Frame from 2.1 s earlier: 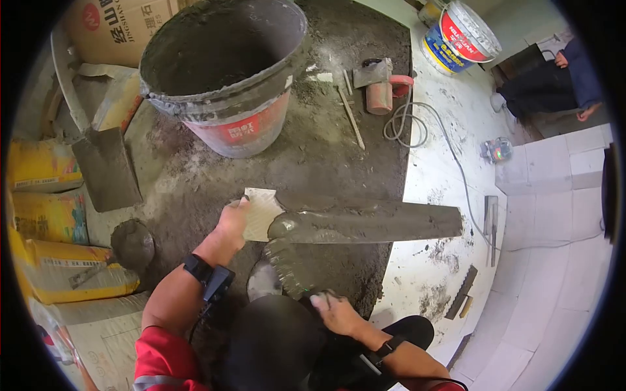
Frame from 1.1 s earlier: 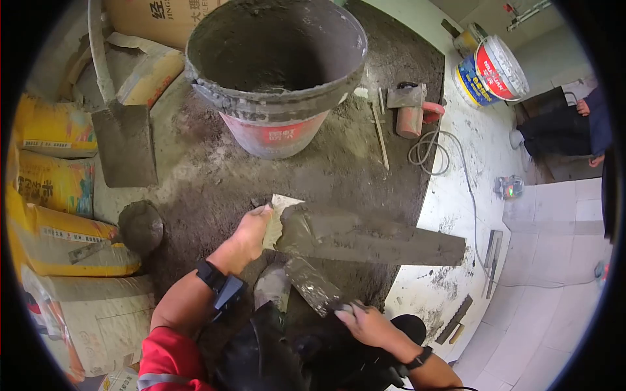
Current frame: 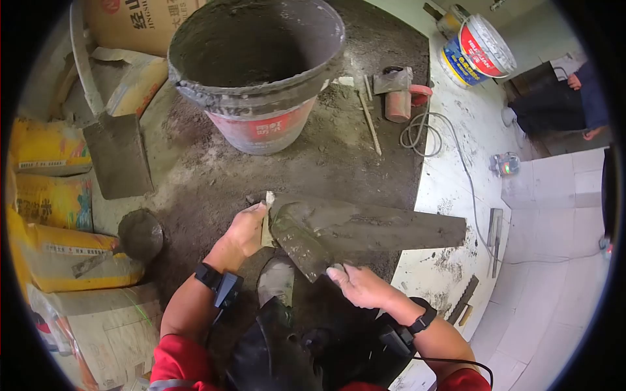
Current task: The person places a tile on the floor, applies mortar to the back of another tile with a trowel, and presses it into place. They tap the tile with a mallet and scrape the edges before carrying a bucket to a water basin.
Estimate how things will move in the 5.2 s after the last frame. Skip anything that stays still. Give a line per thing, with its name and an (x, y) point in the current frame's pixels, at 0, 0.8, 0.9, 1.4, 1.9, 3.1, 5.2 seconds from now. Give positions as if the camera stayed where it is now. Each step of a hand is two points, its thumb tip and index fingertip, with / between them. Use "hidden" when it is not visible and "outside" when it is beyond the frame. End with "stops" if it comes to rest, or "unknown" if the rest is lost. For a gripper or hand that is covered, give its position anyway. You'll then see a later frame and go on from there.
long narrow white tile: (370, 228) (390, 229) (392, 228) (392, 228) (393, 230) (383, 234) (488, 340)
flat mortar trowel: (305, 249) (369, 274) (393, 269) (439, 270) (466, 266) (463, 267) (462, 110)
left hand: (268, 204)/(284, 206) (271, 198)/(288, 200) (269, 199)/(285, 201) (259, 201)/(271, 203) (270, 207)/(281, 211) (262, 214)/(270, 219) (459, 353)/(439, 344)
right hand: (334, 271)/(341, 281) (381, 291)/(379, 292) (393, 296)/(394, 295) (431, 294)/(430, 287) (465, 277)/(455, 286) (463, 287)/(461, 283) (494, 345)/(490, 334)

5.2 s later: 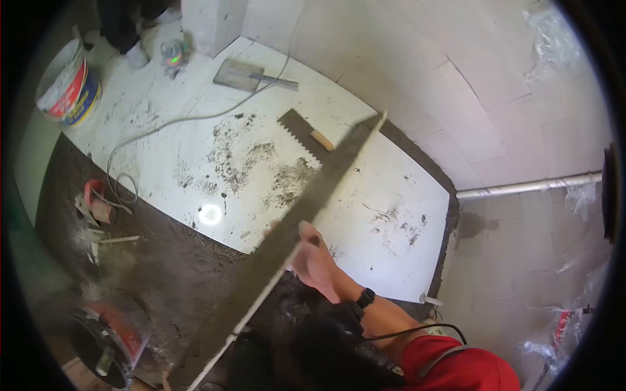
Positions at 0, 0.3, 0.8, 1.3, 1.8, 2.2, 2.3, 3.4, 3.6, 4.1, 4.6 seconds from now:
long narrow white tile: (277, 249) (356, 303) (415, 278) (442, 228) (430, 189) (403, 182) (398, 179) (392, 170) stops
left hand: (188, 387)/(188, 382) outside/(178, 380) (418, 195)/(411, 178) (469, 134)/(465, 122) (433, 100)/(433, 93) (398, 119)/(397, 115) (392, 122)/(391, 119) (385, 123)/(378, 123) (386, 123)/(379, 123) (379, 126)/(372, 122) (379, 123)/(371, 118)
right hand: (297, 232)/(283, 225) (451, 267)/(430, 266) (513, 255)/(498, 251) (503, 211)/(494, 213) (493, 182)/(482, 181) (449, 179)/(443, 178) (444, 177)/(438, 178) (428, 175)/(426, 173) (428, 174)/(426, 173) (425, 178)/(423, 176) (423, 177)/(422, 181)

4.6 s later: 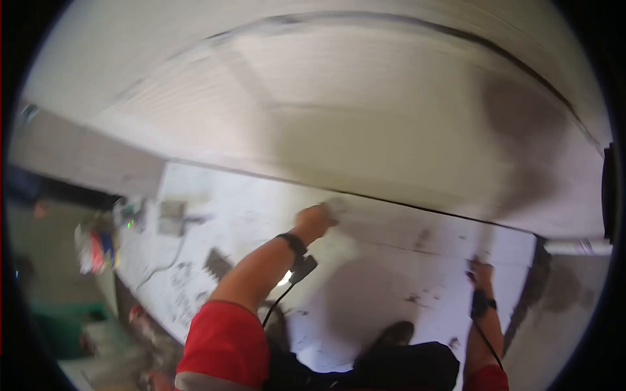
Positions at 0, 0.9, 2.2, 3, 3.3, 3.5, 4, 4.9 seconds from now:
long narrow white tile: (435, 233) (449, 236) stops
gray rubber tile-tapping paddle: (173, 218) (171, 210) (541, 277) (511, 268) (495, 278) (465, 255) (438, 232) (426, 232)
left hand: (335, 223)/(322, 214) (168, 238)/(165, 241) (450, 256)/(462, 227) (448, 256)/(460, 229) (406, 251)/(409, 222) (381, 242)/(377, 213) (379, 243)/(377, 214) (376, 242)/(356, 212)
right hand: (474, 256)/(474, 262) (441, 270)/(444, 282) (519, 304)/(512, 308) (493, 299)/(491, 298) (478, 313)/(476, 315) (462, 296)/(469, 281) (447, 271)/(454, 267) (439, 271)/(442, 267)

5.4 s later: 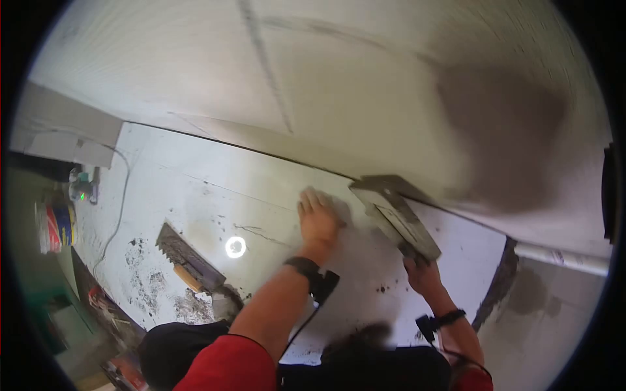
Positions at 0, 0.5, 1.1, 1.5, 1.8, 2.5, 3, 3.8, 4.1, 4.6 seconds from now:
gray rubber tile-tapping paddle: (395, 218) (391, 218) (395, 226) (416, 230) (385, 213) (371, 210) (424, 247) (497, 271) (500, 270) (492, 268)
left hand: (342, 224)/(318, 193) (339, 222)/(318, 191) (341, 223)/(320, 191) (332, 229)/(317, 200) (324, 235)/(313, 208) (323, 244)/(310, 214) (367, 235)/(362, 206) (411, 246)/(420, 214) (413, 246)/(423, 214) unknown
right hand: (404, 260)/(405, 252) (403, 264)/(408, 262) (406, 269)/(410, 271) (415, 278)/(417, 277) (394, 261)/(400, 263) (381, 258)/(388, 259) (417, 291)/(414, 292) (473, 297)/(473, 294) (477, 293)/(474, 294) (473, 296)/(467, 299)

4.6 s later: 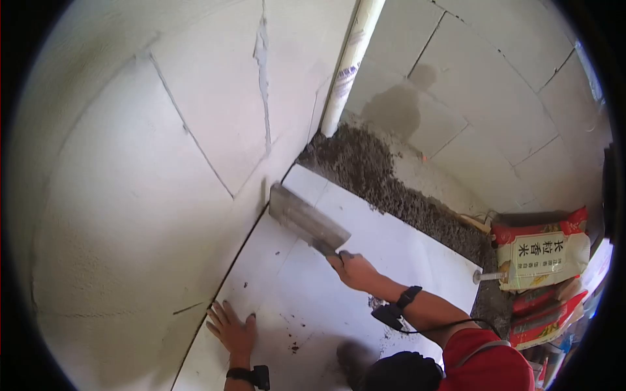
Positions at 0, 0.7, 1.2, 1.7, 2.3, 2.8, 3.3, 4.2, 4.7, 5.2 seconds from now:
gray rubber tile-tapping paddle: (308, 219) (320, 212) (302, 233) (276, 269) (246, 307) (232, 328) (222, 330) (282, 293) (290, 275) (309, 241)
right hand: (330, 263)/(339, 259) (337, 262)/(341, 260) (330, 274)/(333, 271) (314, 306)/(316, 301) (286, 322)/(295, 314) (272, 336)/(272, 332) (267, 341)/(264, 340) (322, 315)/(327, 317) (332, 311)/(328, 306) (336, 278)/(341, 279)

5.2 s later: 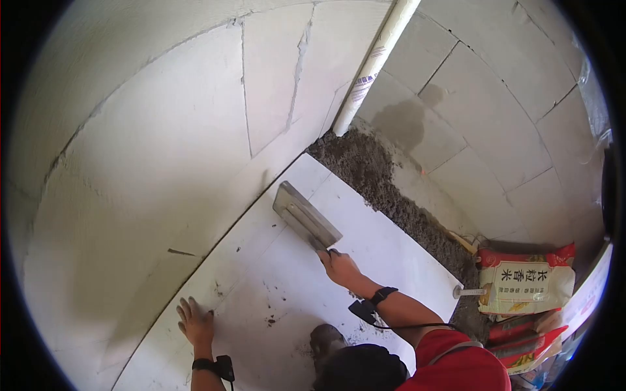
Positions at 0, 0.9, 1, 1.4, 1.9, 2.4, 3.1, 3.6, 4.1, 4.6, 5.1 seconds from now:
gray rubber tile-tapping paddle: (306, 217) (298, 235) (276, 248) (228, 302) outside outside outside (452, 390) (439, 371) outside (448, 374)
left hand: (209, 315)/(190, 299) (204, 315)/(186, 302) (196, 322)/(180, 310) (150, 384)/(148, 377) unknown
right hand: (324, 256)/(328, 258) (322, 273)/(320, 272) (309, 280)/(310, 282) (280, 361)/(300, 343) outside unknown

